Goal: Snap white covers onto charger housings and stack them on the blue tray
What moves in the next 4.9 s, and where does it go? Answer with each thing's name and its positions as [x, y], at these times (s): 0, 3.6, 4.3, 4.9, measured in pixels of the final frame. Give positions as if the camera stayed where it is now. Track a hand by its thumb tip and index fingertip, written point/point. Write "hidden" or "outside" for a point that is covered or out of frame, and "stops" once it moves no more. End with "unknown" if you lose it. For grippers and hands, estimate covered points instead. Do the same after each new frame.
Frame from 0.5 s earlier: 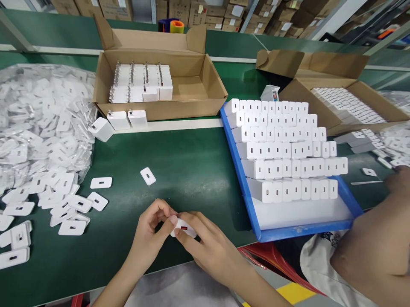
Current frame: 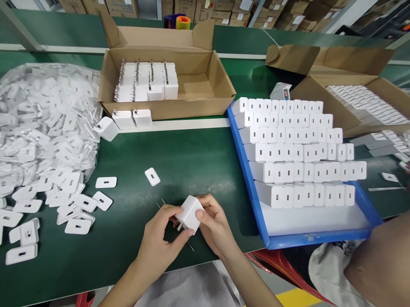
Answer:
white charger housing: [106, 129] [81, 127] [109, 237] [133, 236]
white slotted cover: [106, 182] [106, 182] [106, 182] [98, 175]
left hand: [189, 226]/[185, 214] [133, 206]/[142, 195] [138, 214]/[122, 192] [155, 247]/[148, 219]
right hand: [198, 211]/[199, 208] [92, 130]/[90, 120] [157, 174]/[156, 167] [106, 177]/[105, 175]

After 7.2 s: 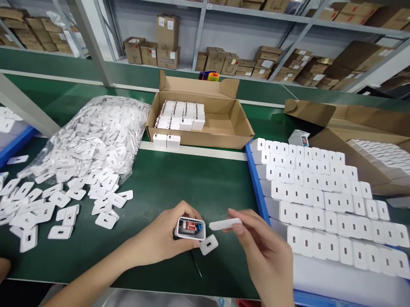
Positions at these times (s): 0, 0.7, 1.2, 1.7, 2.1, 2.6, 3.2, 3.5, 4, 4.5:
white charger housing: [190, 229] [188, 236] [186, 232] [183, 227] [180, 227] [182, 223] [183, 226] [184, 224] [188, 235] [182, 231]
white slotted cover: [225, 224] [202, 226] [206, 226] [207, 225] [191, 227] [183, 221] [186, 224] [187, 223] [188, 238] [184, 231]
left hand: [197, 240]/[193, 225] [196, 249]/[195, 234] [194, 245]/[194, 230] [193, 235]/[194, 220] [192, 233]/[194, 219] [189, 222]/[190, 219] [189, 224]/[191, 223] [187, 222]/[189, 223] [187, 234]/[191, 230] [179, 209]/[184, 213]
right hand: [230, 220]/[221, 212] [218, 232]/[201, 217] [221, 224]/[209, 213] [209, 222]/[207, 211] [194, 223]/[190, 212] [184, 216]/[183, 214] [189, 217]/[185, 218] [189, 218]/[185, 219] [188, 234]/[185, 217] [186, 234]/[182, 230]

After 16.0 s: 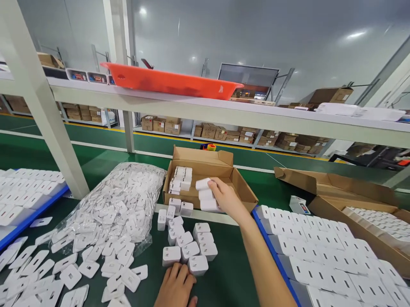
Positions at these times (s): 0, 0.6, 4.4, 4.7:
bunch of white charger housings: [207, 194] [244, 254] hidden hidden
right hand: [205, 186]/[205, 185] [246, 241]/[242, 237] unknown

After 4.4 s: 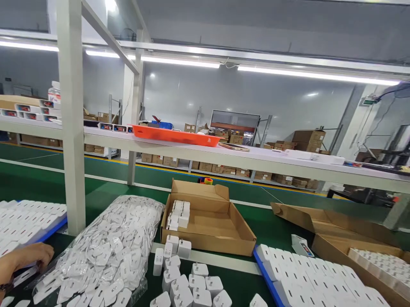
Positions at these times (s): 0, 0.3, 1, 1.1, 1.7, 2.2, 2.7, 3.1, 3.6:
left hand: [142, 268]/[146, 243] outside outside outside outside outside outside unknown

